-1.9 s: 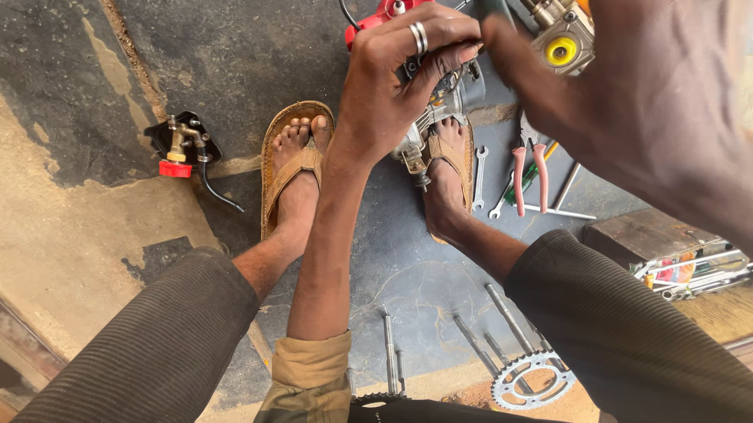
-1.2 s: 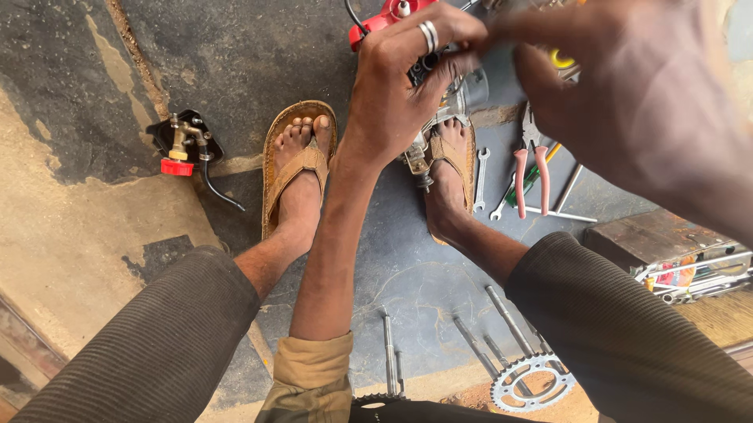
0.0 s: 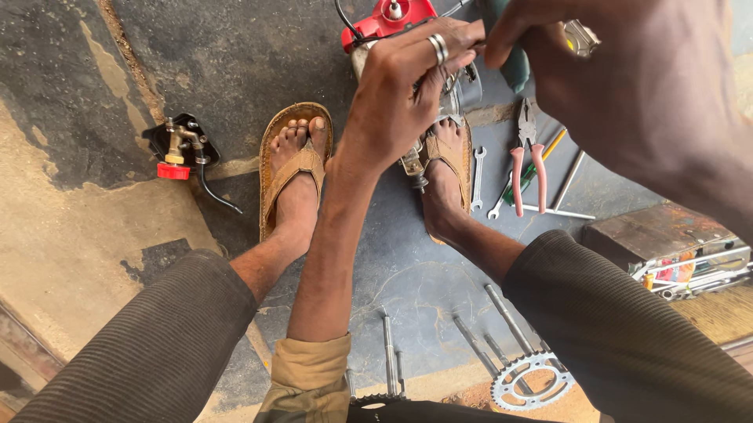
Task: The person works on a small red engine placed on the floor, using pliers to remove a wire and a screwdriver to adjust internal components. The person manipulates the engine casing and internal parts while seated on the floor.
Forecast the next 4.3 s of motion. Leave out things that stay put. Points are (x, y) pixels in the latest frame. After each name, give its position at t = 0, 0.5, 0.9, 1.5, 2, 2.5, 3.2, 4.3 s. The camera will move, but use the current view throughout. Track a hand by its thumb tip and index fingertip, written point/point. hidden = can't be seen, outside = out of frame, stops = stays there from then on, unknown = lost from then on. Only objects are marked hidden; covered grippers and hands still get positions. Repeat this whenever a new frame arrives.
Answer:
teal T-handle driver: (506, 41) (483, 38) (466, 44) (483, 36) (472, 45) (465, 74) (464, 35) (466, 35)
left hand: (461, 52)/(477, 27) (447, 52)/(461, 36) (452, 57)/(450, 36) (443, 53)/(460, 26) (434, 65)/(431, 62) (457, 59)/(446, 51) (453, 54)/(456, 38) (442, 54)/(450, 33)
right hand: (538, 41)/(506, 55) (496, 75)/(529, 49) (482, 50)/(481, 24) (520, 39)/(504, 40) (457, 67)/(514, 28) (490, 61)/(457, 38) (465, 70)/(473, 27) (483, 62)/(507, 20)

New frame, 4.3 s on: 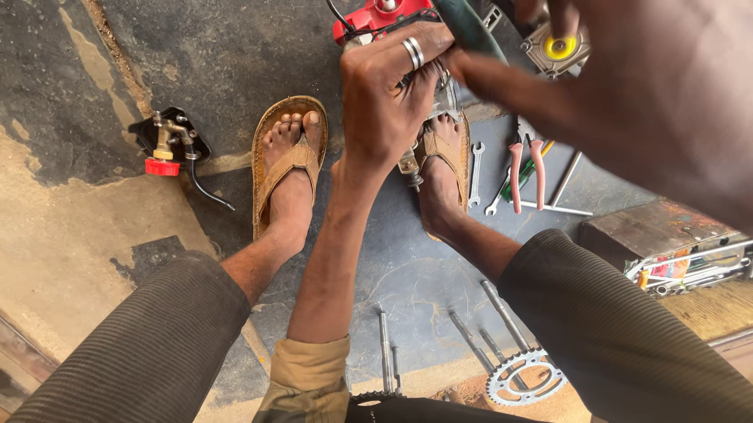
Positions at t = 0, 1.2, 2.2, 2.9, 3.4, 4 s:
teal T-handle driver: (468, 28) (478, 44) (487, 30) (485, 55) (488, 44) (462, 51)
left hand: (442, 48)/(451, 26) (461, 56)/(455, 28) (467, 56)/(467, 23) (465, 60)/(464, 35) (486, 81)/(487, 63) (482, 59)/(476, 38)
right hand: (486, 59)/(513, 13) (480, 53)/(488, 11) (502, 54)/(479, 60) (508, 60)/(484, 61) (524, 43)/(503, 71) (507, 10)/(504, 8)

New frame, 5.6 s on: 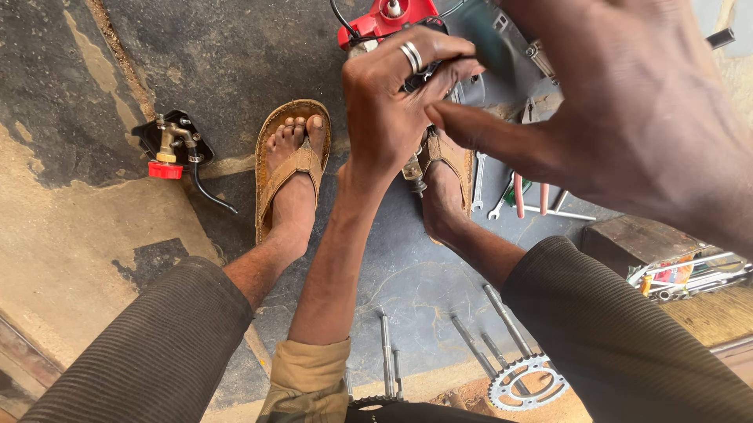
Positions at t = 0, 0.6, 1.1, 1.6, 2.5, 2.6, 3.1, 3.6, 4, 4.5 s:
teal T-handle driver: (492, 45) (472, 50) (451, 29) (450, 20) (435, 80) (434, 85) (427, 84) (419, 83) (419, 89) (427, 104)
left hand: (470, 64)/(466, 46) (436, 97)/(434, 38) (419, 109)/(415, 55) (418, 108)/(413, 58) (451, 117)/(420, 26) (457, 116)/(416, 30) (419, 97)/(413, 85) (434, 84)/(411, 77) (423, 93)/(430, 79) (446, 99)/(439, 53)
right hand: (462, 112)/(473, 7) (459, 85)/(448, 29) (452, 57)/(434, 16) (457, 50)/(448, 19) (434, 92)/(400, 76) (427, 126)/(380, 106) (446, 131)/(311, 134) (420, 152)/(355, 51) (424, 110)/(378, 50) (441, 78)/(424, 14)

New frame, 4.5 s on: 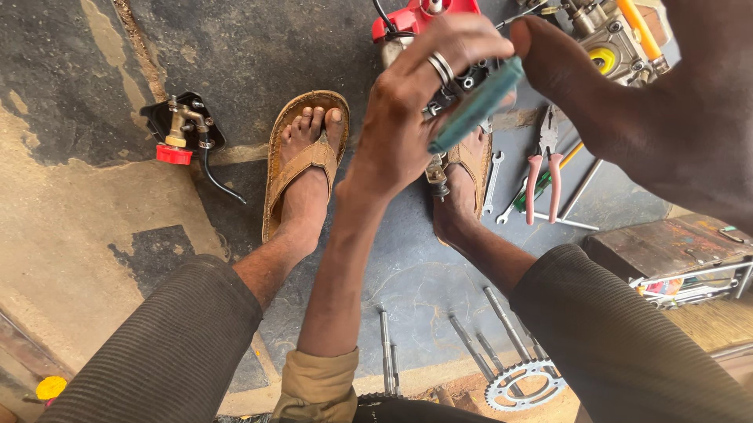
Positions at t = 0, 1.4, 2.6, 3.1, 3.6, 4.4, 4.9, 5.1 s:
teal T-handle driver: (475, 106) (457, 93) (495, 89) (478, 87) (460, 111) (474, 101) (476, 97) (452, 103)
left hand: (494, 101)/(502, 51) (449, 92)/(472, 74) (479, 86)/(473, 60) (467, 82)/(461, 71) (459, 93)/(460, 79) (477, 86)/(451, 57) (474, 94)/(444, 48) (454, 98)/(462, 75)
right hand: (513, 84)/(513, 10) (541, 55)/(541, 10) unknown

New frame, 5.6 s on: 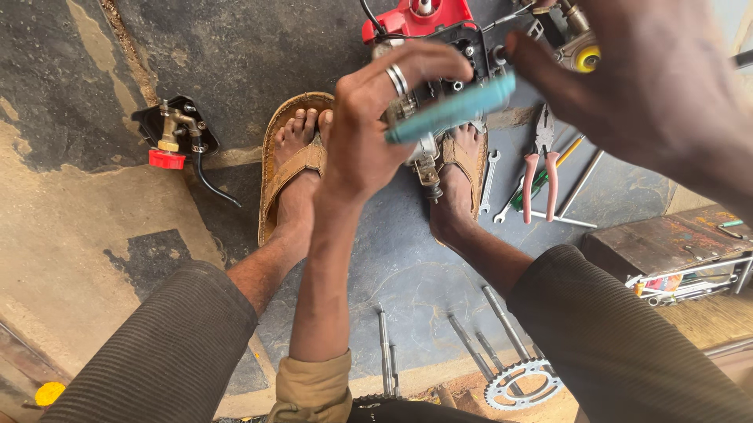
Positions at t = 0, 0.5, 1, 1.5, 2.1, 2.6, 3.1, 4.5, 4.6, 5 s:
teal T-handle driver: (451, 109) (438, 126) (436, 136) (414, 134) (386, 130) (376, 73) (350, 60) (483, 91) (486, 77) (505, 51)
left hand: (467, 97)/(465, 63) (484, 108)/(436, 72) (456, 120)/(454, 101) (452, 121)/(452, 86) (442, 124)/(435, 83) (420, 90)/(424, 60) (408, 71)/(408, 53) (450, 87)/(455, 74) (456, 85)/(453, 72) (498, 70)/(496, 41)
right hand: (523, 61)/(536, 14) (458, 127)/(418, 48) (445, 124)/(411, 48) (445, 130)/(409, 62) (443, 121)/(408, 56) (454, 120)/(422, 50) (445, 116)/(406, 41) (432, 166)/(424, 163) (433, 166)/(425, 163) (433, 163)/(430, 164)

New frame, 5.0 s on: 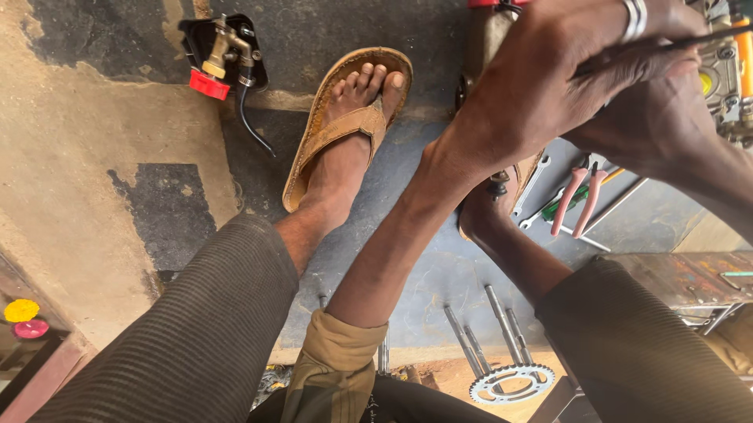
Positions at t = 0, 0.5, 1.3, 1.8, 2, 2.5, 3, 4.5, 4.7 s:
teal T-handle driver: (694, 42) (701, 19) outside outside outside (587, 15) (744, 117) (657, 128) (692, 134)
left hand: (667, 63)/(694, 27) (635, 53)/(685, 14) (542, 30)/outside (568, 37)/outside (587, 65)/(595, 21) (581, 65)/(596, 39) (619, 94)/(651, 81) (588, 124)/(650, 88) (596, 104)/(647, 88)
right hand: (480, 151)/(473, 152) (471, 155)/(473, 150) (439, 158)/(467, 130) (563, 112)/(592, 6) (570, 115)/(585, 26) (553, 113)/(592, 3) (468, 159)/(467, 153) (480, 152)/(468, 153) (475, 154)/(466, 153)

